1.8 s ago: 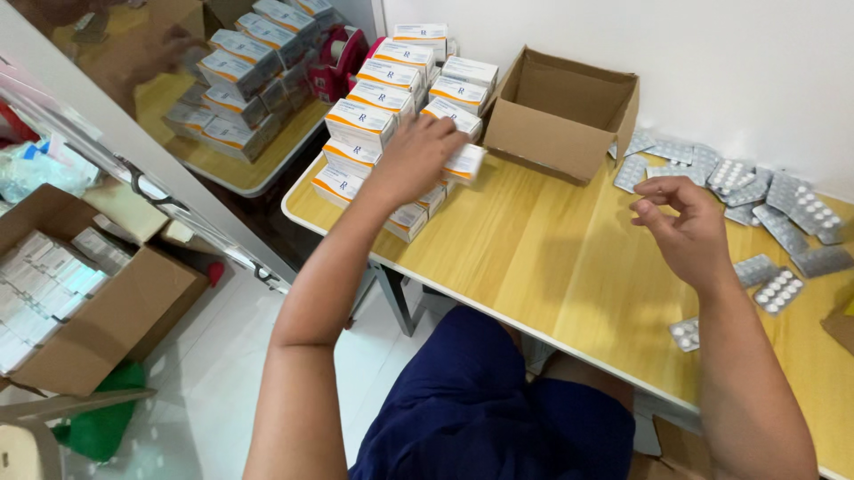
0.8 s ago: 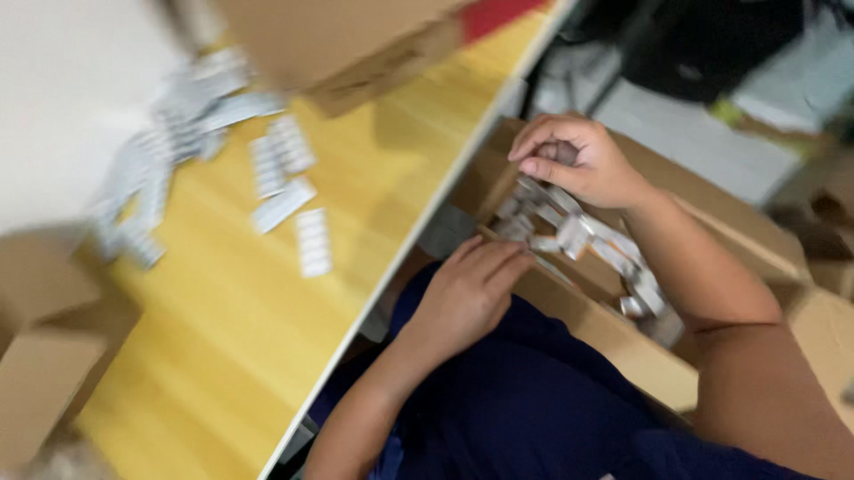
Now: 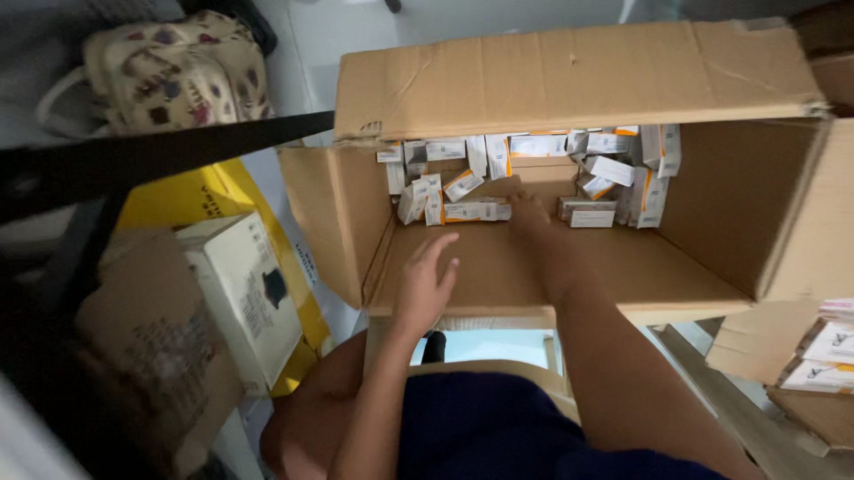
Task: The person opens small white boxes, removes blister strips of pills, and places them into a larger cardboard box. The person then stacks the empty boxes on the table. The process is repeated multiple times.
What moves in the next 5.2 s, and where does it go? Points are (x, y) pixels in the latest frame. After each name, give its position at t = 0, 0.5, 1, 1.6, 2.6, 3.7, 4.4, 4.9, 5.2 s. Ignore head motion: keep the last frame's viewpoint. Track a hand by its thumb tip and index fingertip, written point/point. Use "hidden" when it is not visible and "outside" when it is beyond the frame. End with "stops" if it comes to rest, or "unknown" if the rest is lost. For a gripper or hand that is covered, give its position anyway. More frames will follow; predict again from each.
white and orange medicine box: (476, 211) (438, 206) (393, 244) (283, 301) hidden hidden hidden hidden hidden
white and orange medicine box: (498, 156) (498, 156) (458, 166) (373, 196) hidden hidden hidden hidden hidden
left hand: (457, 258)/(455, 231) (408, 269)/(399, 242) (419, 257)/(366, 209) (334, 289)/(282, 249) unknown
right hand: (509, 214)/(504, 192) (445, 218)/(448, 194) (448, 167)/(461, 168) (362, 210)/(382, 191) unknown

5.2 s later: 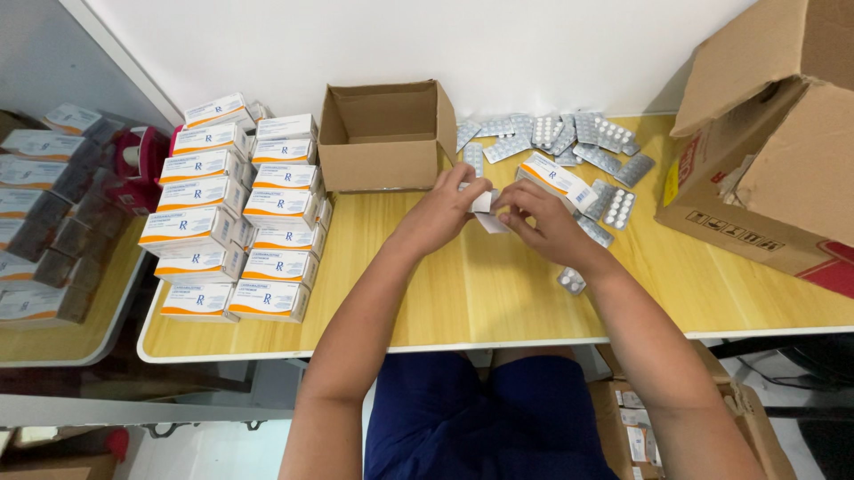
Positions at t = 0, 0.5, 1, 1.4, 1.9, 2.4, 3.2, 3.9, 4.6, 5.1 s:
white and orange medicine box: (486, 207) (488, 218) (483, 236) (439, 227) (407, 223) stops
white and orange medicine box: (556, 181) (556, 181) (556, 181) (548, 177) (642, 157) (703, 242) (660, 233) stops
bunch of silver pill blister strips: (572, 279) (572, 279) (572, 279) (572, 279) (572, 279) (594, 241) (525, 202) (470, 181) (480, 186) (478, 180)
left hand: (470, 213)/(489, 190) (480, 221)/(495, 205) (470, 245)/(496, 222) (434, 231)/(459, 204) (559, 264)/(573, 219) (613, 221)/(617, 199) (506, 184)/(488, 163) (477, 176)/(484, 182) (478, 180)/(487, 180) (492, 173)/(492, 180)
right hand: (500, 222)/(495, 212) (503, 230)/(496, 212) (500, 248)/(475, 237) (528, 203)/(535, 173) (628, 181)/(651, 148) (688, 271)/(692, 248) (516, 213)/(537, 181) (518, 193)/(522, 181) (524, 192)/(544, 157) (545, 173)/(542, 165)

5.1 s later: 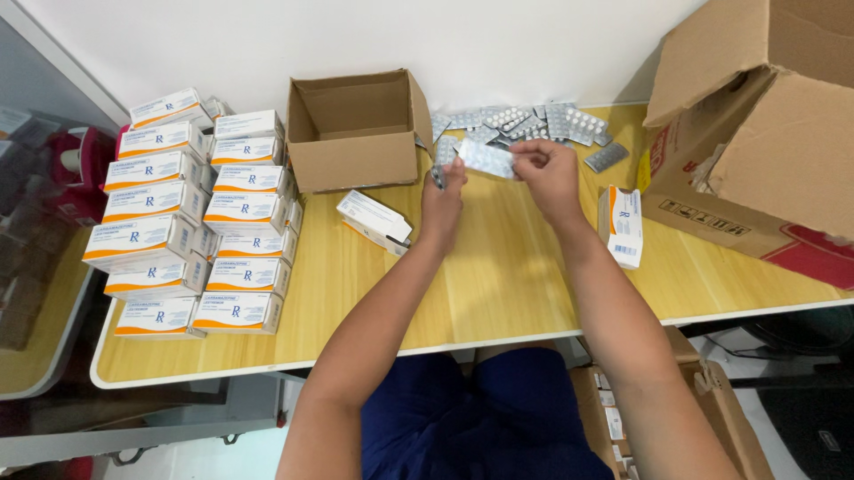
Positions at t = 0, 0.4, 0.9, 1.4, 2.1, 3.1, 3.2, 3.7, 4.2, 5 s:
left hand: (459, 165)/(459, 172) (451, 166)/(455, 173) (465, 166)/(464, 180) (449, 169)/(459, 178) (462, 167)/(461, 167) (452, 164)/(442, 149) (452, 160)/(442, 152) (452, 165)/(439, 154) (467, 169)/(446, 162) (465, 178)/(448, 166)
right hand: (512, 163)/(509, 155) (524, 158)/(541, 137) (477, 181)/(479, 176) (559, 154)/(578, 150) (470, 186)/(462, 178) (513, 165)/(525, 143) (505, 157)/(513, 143) (484, 210)/(501, 189) (478, 180)/(482, 177) (469, 195)/(471, 190)

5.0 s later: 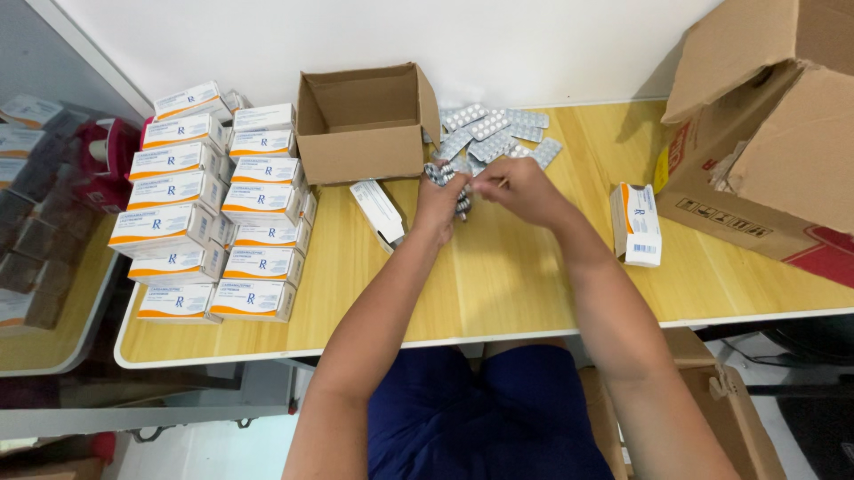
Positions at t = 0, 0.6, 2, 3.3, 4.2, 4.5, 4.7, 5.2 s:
bunch of silver pill blister strips: (451, 183) (453, 182) (450, 180) (470, 182) (450, 177) stops
left hand: (470, 175)/(454, 164) (471, 173)/(451, 159) (461, 159)/(450, 150) (484, 172)/(482, 170) (463, 168)/(457, 165) (459, 161)/(459, 159) stops
right hand: (474, 192)/(476, 187) (542, 174)/(553, 153) (462, 219)/(460, 164) (475, 218)/(482, 120) (487, 174)/(503, 160) (469, 169)/(465, 165) (473, 171)/(468, 167) (470, 176)/(466, 162)

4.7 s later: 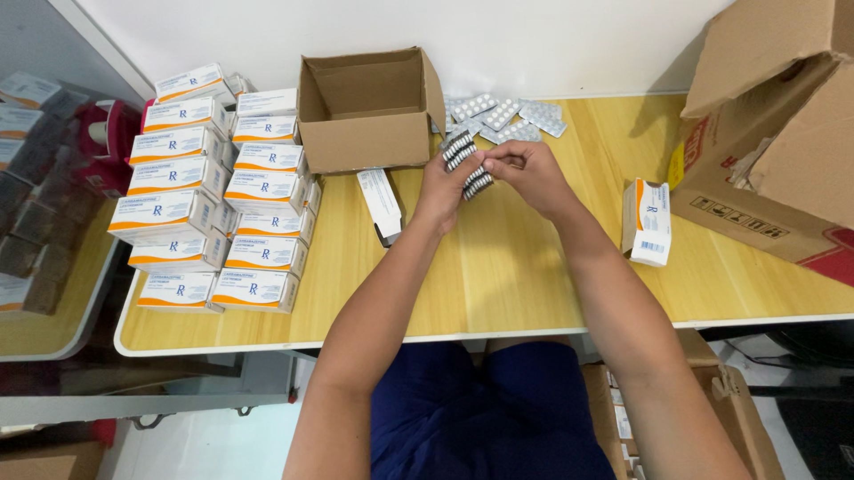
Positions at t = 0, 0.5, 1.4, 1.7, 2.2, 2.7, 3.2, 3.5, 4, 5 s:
left hand: (477, 154)/(475, 150) (479, 154)/(477, 148) (479, 153)/(477, 146) (476, 153)/(475, 146) (476, 154)/(474, 145) (476, 152)/(473, 146) (475, 152)/(473, 146) (475, 151)/(473, 147) (473, 152)/(473, 147) (488, 170)/(472, 152)
right hand: (488, 164)/(483, 160) (485, 169)/(482, 155) (484, 176)/(483, 152) (482, 172)/(485, 149) (476, 179)/(484, 149) (474, 181)/(483, 147) (473, 181)/(481, 147) (470, 183)/(481, 146) (466, 195)/(477, 146) (485, 194)/(477, 157)

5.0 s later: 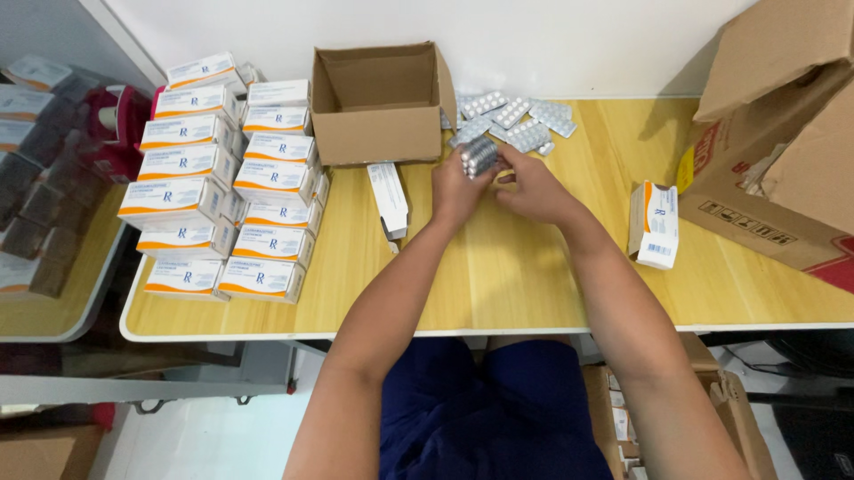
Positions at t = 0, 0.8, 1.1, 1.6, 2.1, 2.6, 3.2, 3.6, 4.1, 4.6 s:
white and orange medicine box: (388, 199) (388, 199) (376, 198) (396, 197) (402, 205) (416, 193) (415, 177) (414, 180) (411, 181) (424, 186)
bunch of silver pill blister strips: (480, 157) (515, 121) (503, 126) (459, 162) (449, 169) (455, 165) (442, 194) (451, 186) (446, 183) (446, 190)
left hand: (498, 170)/(482, 152) (437, 187)/(423, 153) (388, 249)/(404, 192) (407, 228)/(404, 182) (417, 207)/(407, 185) (430, 193)/(414, 168) (391, 169)/(397, 153) (406, 176)/(408, 154) (389, 165)/(406, 158) (420, 173)/(426, 164)
right hand: (494, 194)/(487, 157) (508, 132)/(512, 123) (503, 130)/(496, 130) (463, 164)/(455, 166) (456, 170)/(442, 173) (464, 168)/(446, 168) (445, 211)/(441, 186) (445, 199)/(452, 181) (446, 193)/(454, 172) (430, 194)/(442, 158)

